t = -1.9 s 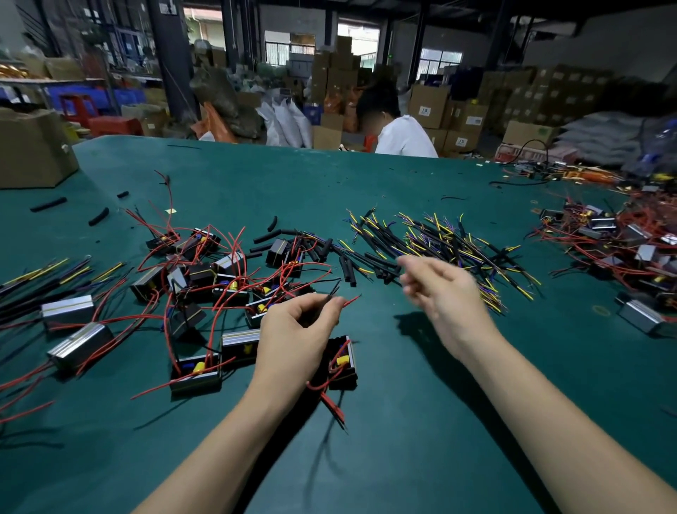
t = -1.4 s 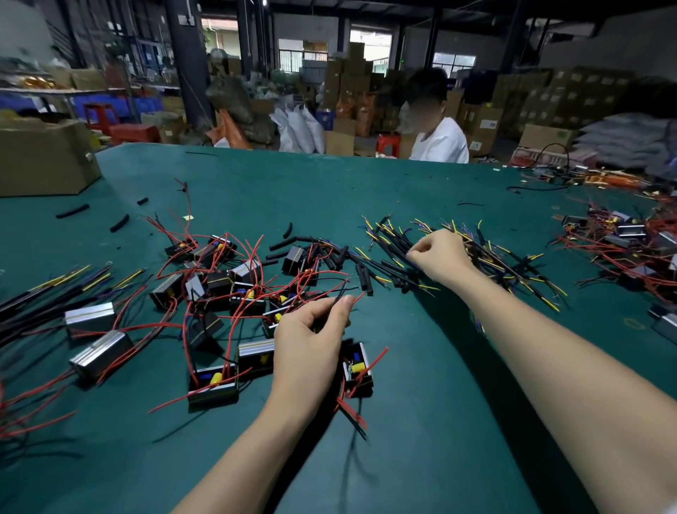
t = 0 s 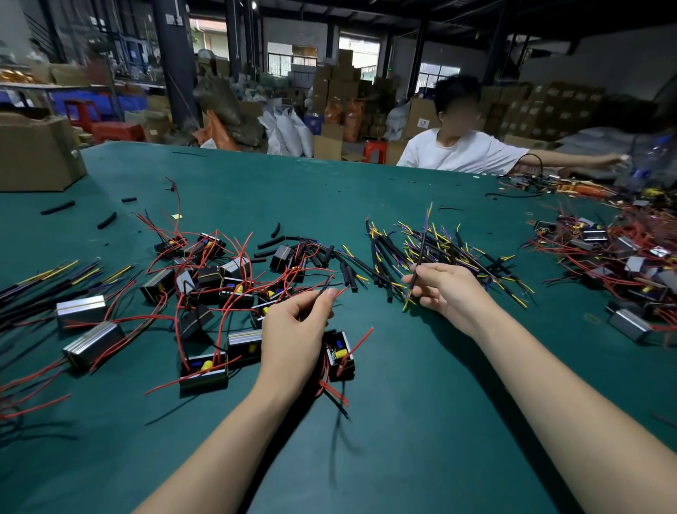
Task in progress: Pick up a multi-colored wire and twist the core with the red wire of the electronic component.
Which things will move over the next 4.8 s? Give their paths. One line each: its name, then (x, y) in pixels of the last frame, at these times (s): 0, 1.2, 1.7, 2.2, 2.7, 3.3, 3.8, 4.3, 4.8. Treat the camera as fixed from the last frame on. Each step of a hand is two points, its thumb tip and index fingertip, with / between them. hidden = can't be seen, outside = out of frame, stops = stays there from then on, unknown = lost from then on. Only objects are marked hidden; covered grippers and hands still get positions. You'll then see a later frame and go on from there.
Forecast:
black electronic component assembly with red wires: (337, 355) (337, 356) (338, 360) (339, 361) (341, 363) (340, 364) (338, 364) (331, 363) (335, 370)
black-sleeved yellow and purple wire: (420, 258) (407, 283) (406, 288) (409, 302) (405, 307) (401, 312) (399, 310) (402, 313) (406, 324)
left hand: (335, 287)/(345, 292) (341, 293)/(348, 301) (347, 290)/(343, 319) (346, 294)/(351, 311) (354, 305)/(352, 314) (347, 296)/(354, 298) (353, 301)/(355, 298) (339, 296)/(336, 324) (355, 317)/(351, 314)
right hand: (415, 268)/(412, 271) (383, 285)/(383, 281) (381, 291)/(372, 286) (358, 301)/(356, 304) (360, 299)/(361, 306) (363, 303)/(363, 308) (360, 304)/(359, 308) (354, 310)/(346, 310) (366, 310)/(363, 316)

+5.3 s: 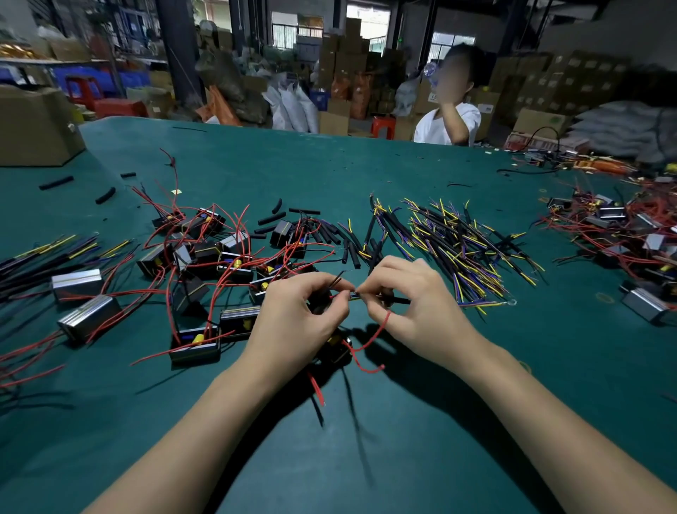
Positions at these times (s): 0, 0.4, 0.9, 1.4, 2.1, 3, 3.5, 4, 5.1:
black electronic component assembly with red wires: (333, 349) (336, 350) (328, 355) (331, 358) (321, 371) (310, 357) (313, 358) (315, 361) (322, 366)
black-sleeved yellow and purple wire: (410, 301) (429, 293) (405, 306) (409, 308) (414, 313) (426, 299) (398, 288) (395, 290) (392, 301)
left hand: (347, 292)/(355, 292) (350, 288)/(349, 310) (345, 284)/(348, 298) (348, 291)/(350, 300) (353, 300)/(347, 311) (351, 296)/(351, 306) (343, 291)/(351, 291) (344, 289)/(349, 290) (346, 301)/(343, 302)
right hand: (365, 296)/(364, 301) (371, 283)/(371, 293) (360, 292)/(352, 293) (355, 300)/(360, 304) (360, 295)/(365, 302) (363, 277)/(370, 293) (360, 293)/(355, 290) (362, 293)/(361, 296) (355, 300)/(354, 303)

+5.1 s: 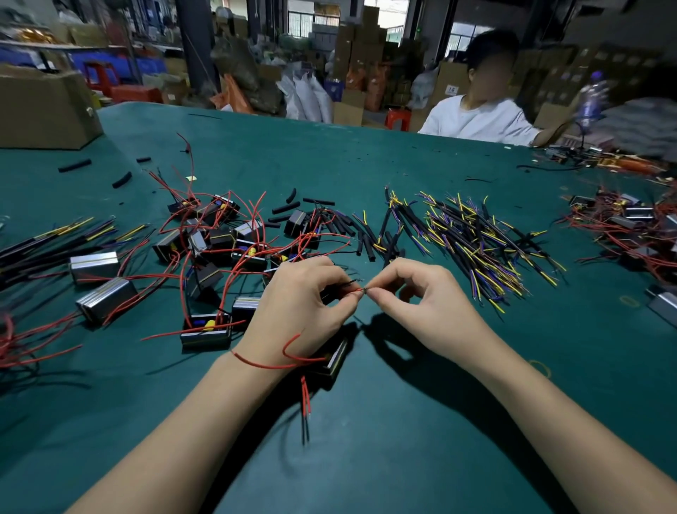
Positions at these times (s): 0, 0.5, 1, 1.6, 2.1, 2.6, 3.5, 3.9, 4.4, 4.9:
black-sleeved yellow and purple wire: (407, 294) (403, 297) (410, 310) (407, 307) (406, 306) (406, 307) (409, 315) (421, 323) (413, 320) (409, 324)
left hand: (361, 291)/(357, 292) (358, 292)/(358, 294) (366, 284)/(368, 297) (352, 271)/(359, 279) (361, 288)/(362, 293) (362, 277)/(361, 289) (361, 276)/(368, 283) (356, 268)/(357, 280) (343, 275)/(349, 271) (358, 275)/(360, 282)
right hand: (369, 291)/(368, 294) (372, 291)/(377, 298) (378, 280)/(381, 285) (373, 283)/(366, 279) (369, 286)/(380, 276) (366, 280)/(359, 274) (362, 284)/(365, 286) (375, 274)/(376, 280) (367, 276)/(366, 285) (362, 278)/(359, 288)

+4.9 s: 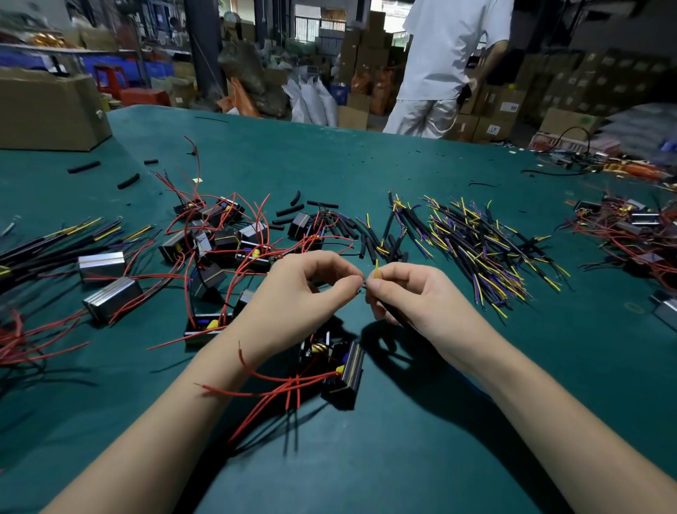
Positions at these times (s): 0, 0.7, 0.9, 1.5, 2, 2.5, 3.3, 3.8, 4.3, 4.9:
black-sleeved yellow and purple wire: (411, 327) (396, 305) (413, 334) (419, 336) (417, 343) (434, 341) (430, 343) (431, 340) (417, 341) (405, 317)
left hand: (361, 278)/(364, 285) (350, 265)/(352, 278) (351, 255)/(354, 267) (360, 265)/(355, 276) (350, 258)/(350, 271) (360, 259)/(363, 271) (355, 260)/(354, 268) (329, 275)/(338, 277) (334, 290)/(333, 287) (339, 268)/(338, 292)
right hand: (365, 281)/(362, 290) (361, 279)/(362, 283) (361, 265)/(362, 275) (365, 272)/(364, 280) (359, 273)/(355, 286) (366, 279)/(364, 287) (367, 278)/(369, 289) (367, 276)/(368, 288) (345, 281)/(342, 290) (345, 284)/(346, 291)

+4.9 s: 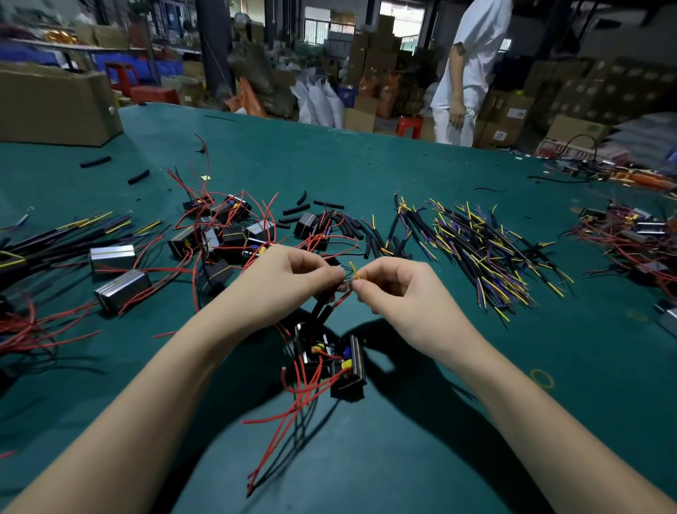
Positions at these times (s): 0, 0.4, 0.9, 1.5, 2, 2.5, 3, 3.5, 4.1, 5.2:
black-sleeved yellow and purple wire: (407, 316) (406, 301) (413, 323) (408, 302) (409, 330) (401, 321) (411, 312) (404, 297) (422, 300) (403, 298)
left hand: (344, 266)/(342, 289) (354, 268)/(343, 299) (354, 276)/(350, 290) (356, 272)/(354, 288) (340, 282)/(351, 282) (347, 276)/(348, 284) (343, 284)/(342, 302) (359, 290)/(364, 281) (348, 284)/(352, 290) (359, 281)/(353, 291)
right hand: (349, 282)/(350, 289) (358, 284)/(354, 285) (358, 284)/(357, 291) (354, 287)/(357, 294) (357, 278)/(356, 293) (353, 276)/(351, 287) (359, 285)/(358, 288) (362, 285)/(363, 289) (368, 272)/(367, 285) (363, 286)/(364, 291)

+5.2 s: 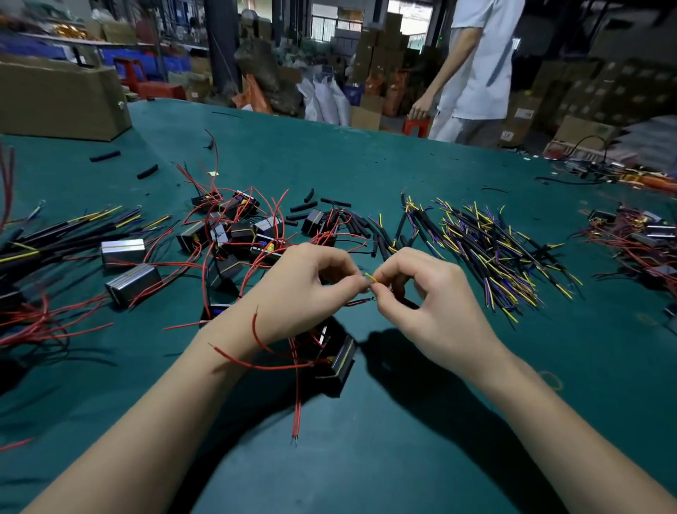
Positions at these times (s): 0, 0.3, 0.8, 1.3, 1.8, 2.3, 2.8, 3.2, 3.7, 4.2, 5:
black electronic component assembly with red wires: (332, 359) (328, 369) (329, 366) (328, 366) (329, 365) (330, 368) (329, 368) (331, 369) (331, 367) (330, 376) (340, 371)
black-sleeved yellow and purple wire: (413, 297) (412, 303) (424, 320) (423, 324) (431, 335) (433, 338) (435, 344) (434, 344) (430, 345) (422, 341) (434, 355)
left hand: (368, 279)/(362, 290) (365, 282)/(360, 301) (375, 288)/(358, 291) (371, 301)/(365, 301) (367, 305)/(365, 310) (367, 301)/(363, 306) (364, 302)/(366, 304) (362, 302)/(361, 305) (371, 294)/(361, 306) (362, 294)/(357, 312) (366, 291)/(359, 294)
right hand: (372, 285)/(373, 289) (378, 271)/(380, 282) (372, 284)/(372, 291) (373, 288)/(378, 299) (370, 296)/(371, 307) (369, 294)/(376, 307) (369, 296)/(370, 309) (367, 299)/(372, 311) (367, 298)/(369, 312) (360, 298)/(361, 303) (371, 294)/(381, 302)

